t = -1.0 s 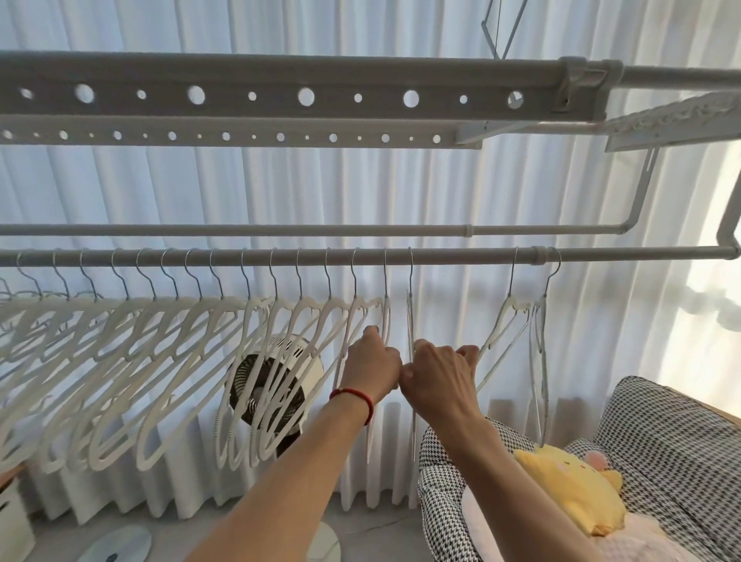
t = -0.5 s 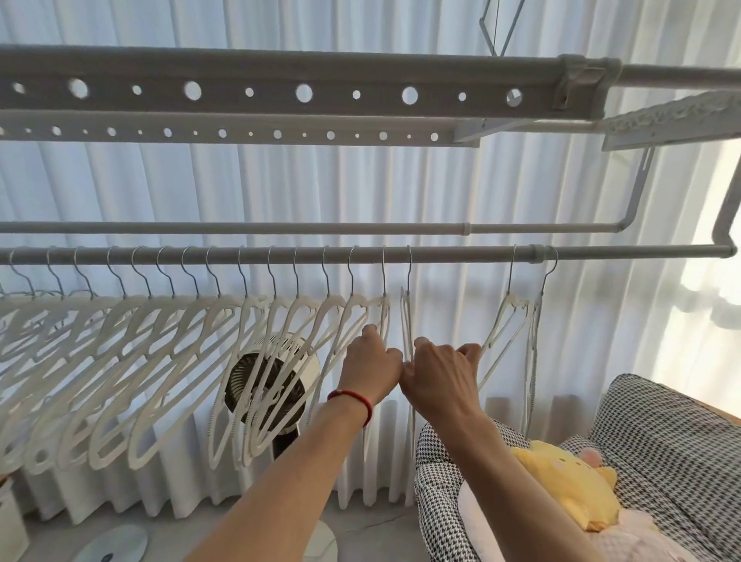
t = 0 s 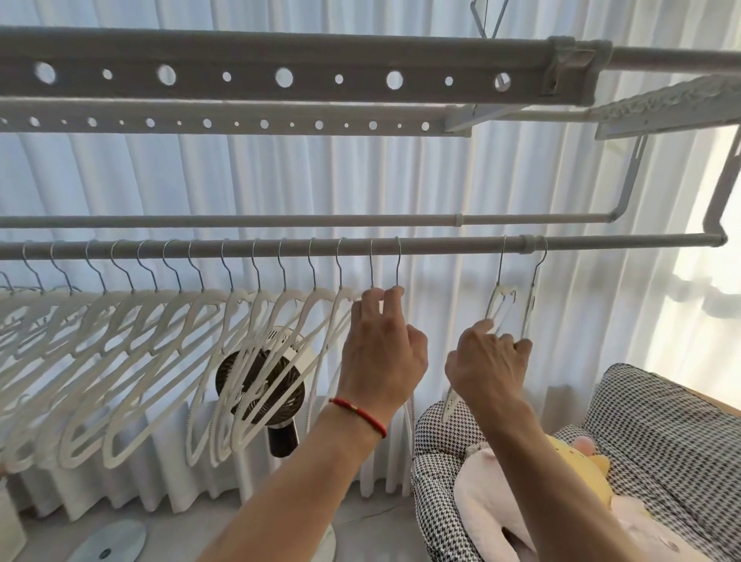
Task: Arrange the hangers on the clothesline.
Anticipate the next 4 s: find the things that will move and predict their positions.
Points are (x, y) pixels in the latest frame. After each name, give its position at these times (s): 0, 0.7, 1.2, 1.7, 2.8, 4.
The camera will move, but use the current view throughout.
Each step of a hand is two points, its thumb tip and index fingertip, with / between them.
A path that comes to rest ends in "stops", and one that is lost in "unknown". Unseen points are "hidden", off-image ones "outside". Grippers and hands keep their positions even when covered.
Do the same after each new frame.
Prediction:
white plastic hanger: (490, 327) (425, 323) (423, 325) (435, 340) stops
white plastic hanger: (528, 324) (528, 324) (528, 324) (528, 324) (553, 332) (491, 327)
left hand: (406, 326)/(398, 290) (405, 333)/(396, 305) (404, 338)/(393, 307) (404, 341)/(396, 311) (475, 325)/(476, 305) (446, 319)/(442, 289)
right hand: (463, 345)/(496, 314) (434, 352)/(437, 326) (432, 356)/(437, 318) (436, 346)/(440, 339) (557, 343)/(554, 359) (508, 341)/(501, 349)

